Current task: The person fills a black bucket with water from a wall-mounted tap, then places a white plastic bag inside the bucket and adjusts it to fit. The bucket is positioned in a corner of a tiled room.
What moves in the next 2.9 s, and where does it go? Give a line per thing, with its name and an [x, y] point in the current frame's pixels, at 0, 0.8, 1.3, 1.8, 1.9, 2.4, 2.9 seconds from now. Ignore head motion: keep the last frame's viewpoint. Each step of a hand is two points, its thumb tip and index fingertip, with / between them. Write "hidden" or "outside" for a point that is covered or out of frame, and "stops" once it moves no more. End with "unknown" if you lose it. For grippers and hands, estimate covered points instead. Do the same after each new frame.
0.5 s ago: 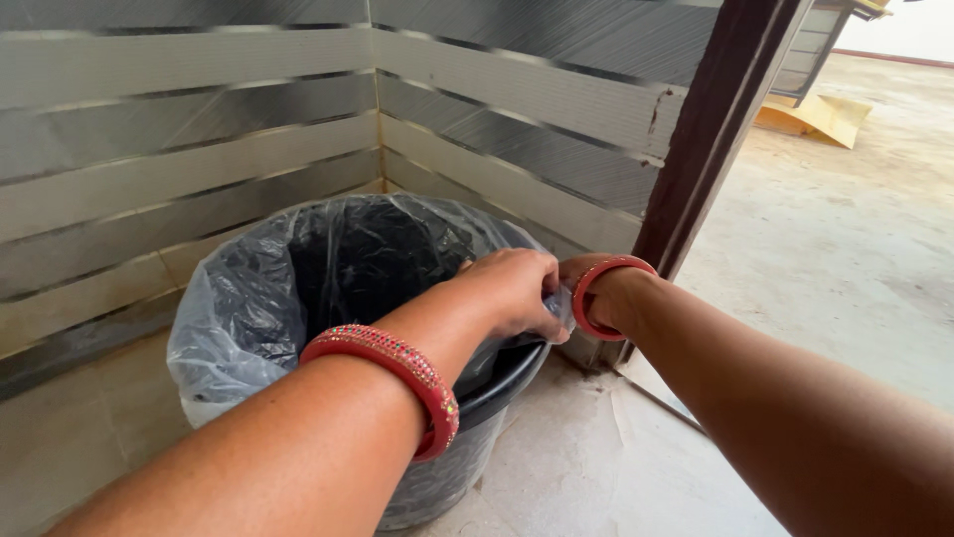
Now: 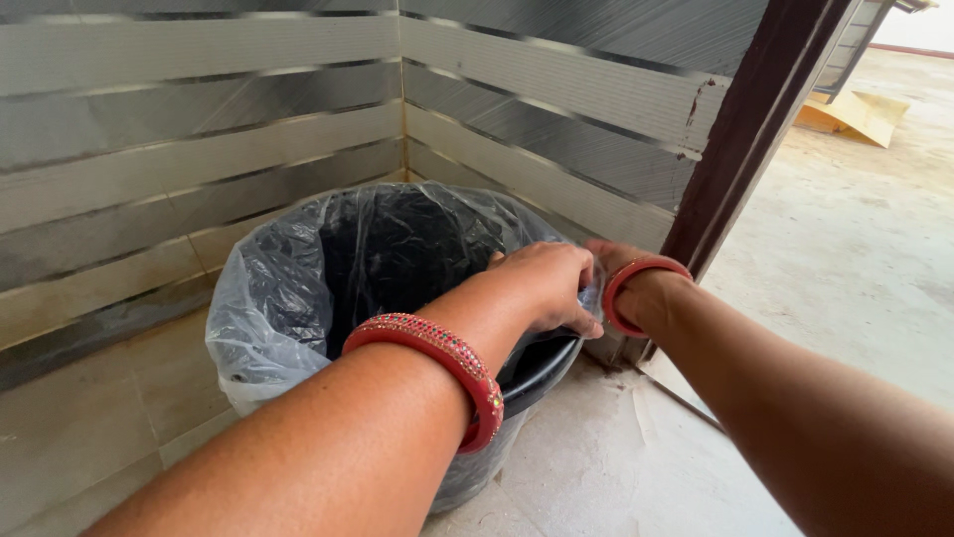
translucent white plastic bag: [400, 283] [408, 283] [417, 284] [403, 277] [386, 266] [367, 274] [363, 268]
left hand: [595, 337]/[582, 284] [600, 337]/[587, 284] [607, 344]/[596, 289] [573, 344]/[568, 282] [533, 348]/[524, 284] [471, 357]/[466, 326] [307, 381]/[341, 303]
right hand: [589, 262]/[579, 254] [589, 303]/[583, 299] [590, 323]/[589, 315] [588, 320]/[584, 275] [563, 336]/[559, 286] [512, 348]/[504, 331] [374, 368]/[378, 322]

